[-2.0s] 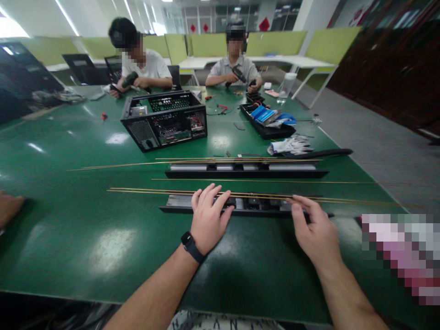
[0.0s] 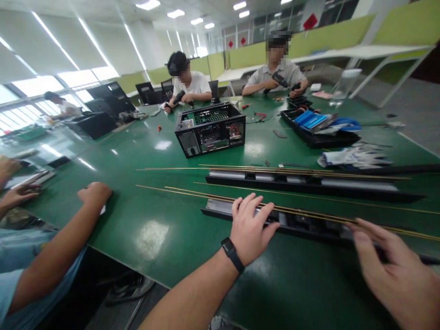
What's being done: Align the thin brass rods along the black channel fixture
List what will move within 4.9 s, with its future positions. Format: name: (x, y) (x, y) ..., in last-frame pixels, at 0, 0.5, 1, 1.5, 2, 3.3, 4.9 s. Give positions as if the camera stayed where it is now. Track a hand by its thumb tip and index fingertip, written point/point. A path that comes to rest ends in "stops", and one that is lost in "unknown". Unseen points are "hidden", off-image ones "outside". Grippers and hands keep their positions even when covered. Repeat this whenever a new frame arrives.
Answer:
thin brass rod: hidden hidden (262, 205) (265, 208) (264, 207) (256, 207) (244, 204)
left hand: (277, 222)/(274, 205) (279, 222)/(274, 205) (275, 222)/(273, 205) (266, 213)/(268, 204) (237, 202)/(241, 198) (221, 200)/(224, 201) (221, 200)/(224, 201)

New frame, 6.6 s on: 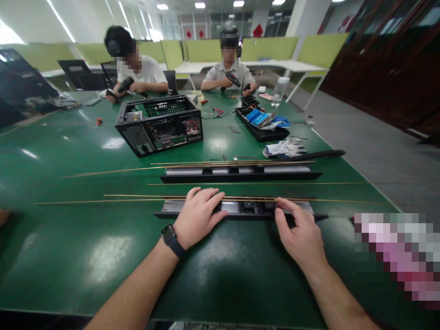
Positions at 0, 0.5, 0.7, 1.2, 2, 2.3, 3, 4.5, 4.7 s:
right hand: (277, 210)/(277, 200) (290, 207)/(290, 200) (288, 208)/(284, 201) (300, 205)/(297, 200) stops

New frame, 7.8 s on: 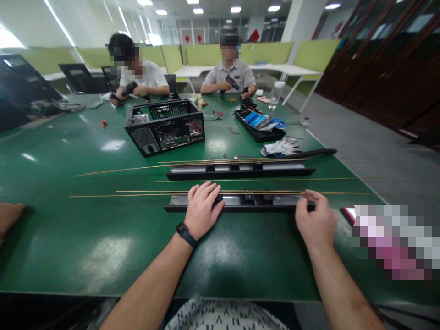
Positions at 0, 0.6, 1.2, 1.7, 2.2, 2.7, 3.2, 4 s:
thin brass rod: (221, 194) (221, 194) (222, 194) (228, 194) (238, 194) (240, 194) (249, 194) (251, 195)
right hand: (303, 198)/(304, 191) (300, 198)/(301, 191) (294, 199)/(293, 192) (299, 198)/(297, 193) (297, 199)/(295, 193) (298, 199)/(295, 194) (304, 199)/(303, 193) (299, 199)/(298, 194)

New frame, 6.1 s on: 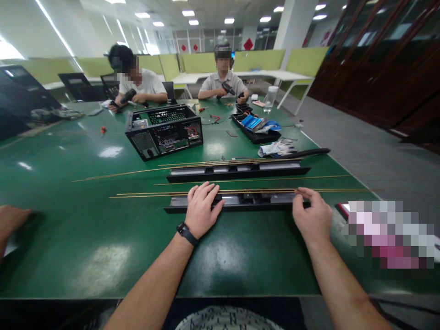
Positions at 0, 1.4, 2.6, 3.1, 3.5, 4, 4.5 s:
thin brass rod: (256, 192) (265, 192) (277, 193) (282, 192) (284, 192) (289, 191) (295, 192)

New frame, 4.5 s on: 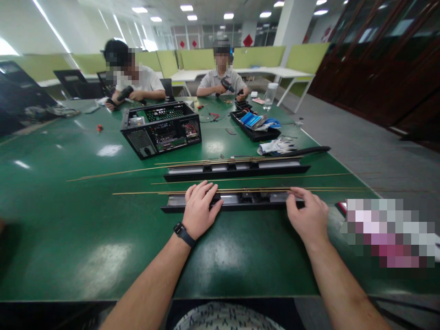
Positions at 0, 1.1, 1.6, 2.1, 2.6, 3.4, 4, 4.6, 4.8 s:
thin brass rod: (294, 191) (301, 192) (301, 191) (301, 191) (304, 191) (306, 191) stops

